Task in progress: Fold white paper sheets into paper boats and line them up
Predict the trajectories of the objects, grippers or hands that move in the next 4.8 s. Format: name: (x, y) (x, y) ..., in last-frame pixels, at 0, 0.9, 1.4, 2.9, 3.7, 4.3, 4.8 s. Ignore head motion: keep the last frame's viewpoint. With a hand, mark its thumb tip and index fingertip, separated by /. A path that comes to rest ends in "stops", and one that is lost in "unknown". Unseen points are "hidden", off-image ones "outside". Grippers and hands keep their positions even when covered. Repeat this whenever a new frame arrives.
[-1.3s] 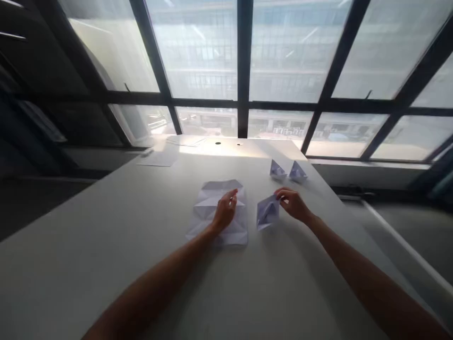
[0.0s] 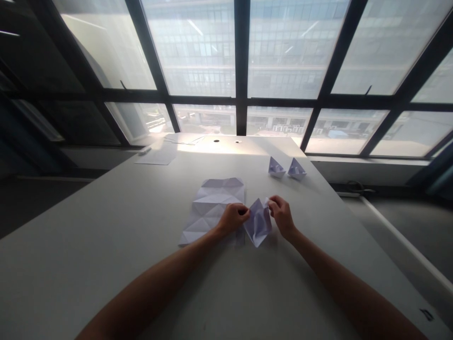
creased white paper sheet: (214, 211) (214, 211) (214, 211) (214, 211) (223, 211) (205, 227) (204, 239)
white origami boat paper: (258, 223) (249, 208) (255, 205) (260, 197) (283, 173) (231, 203) (219, 207)
left hand: (250, 211)/(248, 218) (237, 198)/(234, 206) (237, 195)/(235, 202) (239, 196)/(241, 191) (221, 191)/(221, 194) (213, 184)/(216, 191) (205, 188)/(202, 183)
right hand: (269, 201)/(268, 206) (263, 204)/(258, 202) (266, 200)/(264, 206) (280, 195)/(279, 202) (305, 177)/(303, 184) (225, 227)/(218, 218) (221, 239)/(214, 224)

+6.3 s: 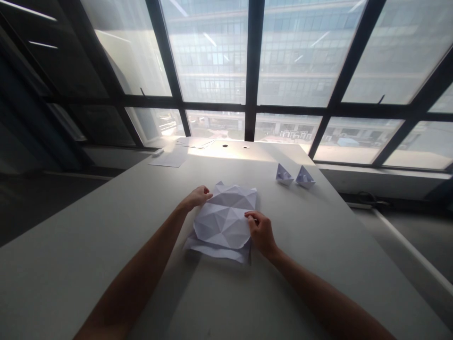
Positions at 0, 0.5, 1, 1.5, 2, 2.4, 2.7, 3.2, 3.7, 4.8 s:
creased white paper sheet: (219, 250) (215, 264) (240, 283) (240, 283) (240, 283) (240, 283) (240, 283) hidden hidden hidden
white origami boat paper: (226, 215) (222, 226) (221, 232) (221, 234) (226, 242) (224, 239) stops
left hand: (216, 196)/(213, 195) (234, 202)/(234, 191) (239, 211)/(238, 199) (239, 212)/(237, 199) (243, 220)/(238, 207) (239, 218)/(238, 204) (228, 205)/(226, 195) (225, 199)/(222, 191) (189, 271)/(197, 237) (203, 230)/(209, 223)
right hand: (251, 216)/(244, 216) (238, 231)/(230, 230) (247, 221)/(250, 208) (250, 215)/(252, 200) (256, 219)/(255, 200) (236, 232)/(239, 213) (228, 241)/(235, 219) (231, 284)/(223, 249) (233, 281)/(224, 247) (245, 276)/(231, 245)

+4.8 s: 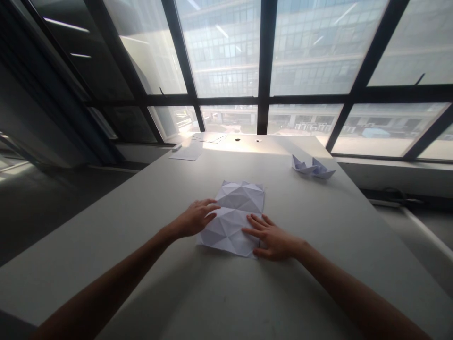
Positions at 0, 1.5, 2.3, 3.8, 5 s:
white origami boat paper: (235, 215) (226, 217) stops
white origami boat paper: (302, 167) (289, 167) (277, 193) (266, 214) (273, 205)
left hand: (217, 214)/(222, 209) (244, 198)/(257, 192) (258, 190)/(257, 192) (271, 202)/(268, 203) (267, 202)/(265, 202)
right hand: (255, 256)/(243, 229) (287, 182)/(286, 177) (272, 216)/(268, 203) (274, 209)/(266, 198) (289, 200)/(292, 194)

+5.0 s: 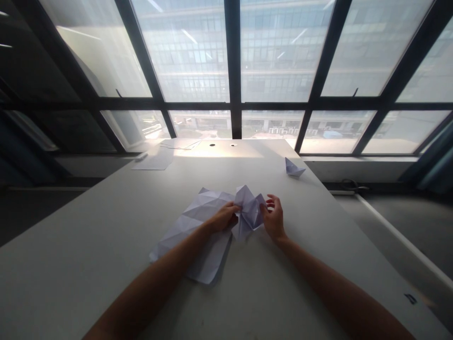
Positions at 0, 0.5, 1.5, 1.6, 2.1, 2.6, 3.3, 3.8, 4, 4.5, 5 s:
white origami boat paper: (248, 211) (249, 211) (258, 203) (255, 199) (250, 193) (252, 197) (208, 224) (195, 227) (196, 228) stops
left hand: (243, 208)/(241, 208) (243, 206)/(243, 205) (239, 201)/(238, 198) (239, 200)/(239, 197) (233, 194)/(232, 190) (226, 193)/(228, 188) (165, 238)/(170, 235) (145, 232)/(147, 229) (151, 234)/(152, 235) (151, 225)/(159, 223) (155, 233)/(159, 225)

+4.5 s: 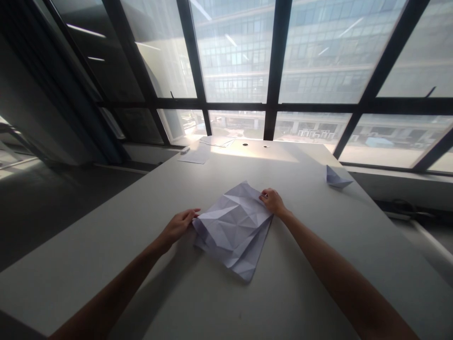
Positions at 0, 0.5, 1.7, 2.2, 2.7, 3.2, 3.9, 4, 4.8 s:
white origami boat paper: (233, 223) (234, 225) (233, 228) (234, 230) (237, 228) (235, 216) (244, 228) (244, 229) (249, 230)
left hand: (198, 211)/(201, 210) (200, 219)/(201, 212) (203, 218)/(209, 218) (210, 233)/(209, 213) (208, 234)/(213, 225) (209, 235)/(215, 223) (215, 245)/(220, 238) (214, 241)/(218, 232) (232, 269)/(237, 244)
right hand: (260, 197)/(260, 197) (261, 197)/(261, 198) (260, 200)/(258, 197) (259, 200)/(258, 196) (259, 195)/(257, 191) (245, 247)/(235, 232) (262, 275)/(252, 264) (260, 281)/(253, 266) (265, 284)/(255, 257)

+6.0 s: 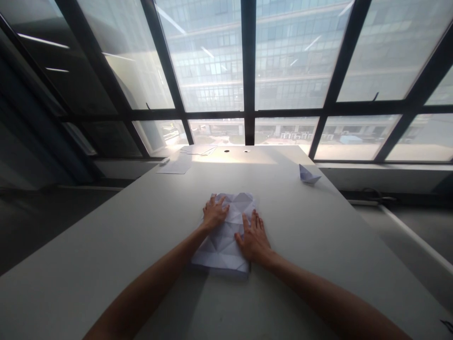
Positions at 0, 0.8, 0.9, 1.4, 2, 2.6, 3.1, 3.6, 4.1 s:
white origami boat paper: (227, 234) (228, 235) (227, 236) (225, 245) (227, 243) (218, 242) (211, 243) (202, 239) (203, 239)
left hand: (228, 205)/(224, 197) (226, 204)/(225, 192) (229, 206)/(231, 195) (247, 208)/(251, 201) (254, 210)/(258, 206) (258, 214)/(262, 210) (220, 203)/(224, 197) (256, 198)/(258, 192) (258, 198)/(263, 199)
right hand: (237, 235)/(244, 214) (237, 233)/(244, 216) (236, 235)/(244, 218) (227, 267)/(229, 244) (217, 308)/(217, 264) (219, 303)/(219, 268) (214, 312)/(213, 266) (215, 312)/(213, 266) (222, 289)/(223, 269)

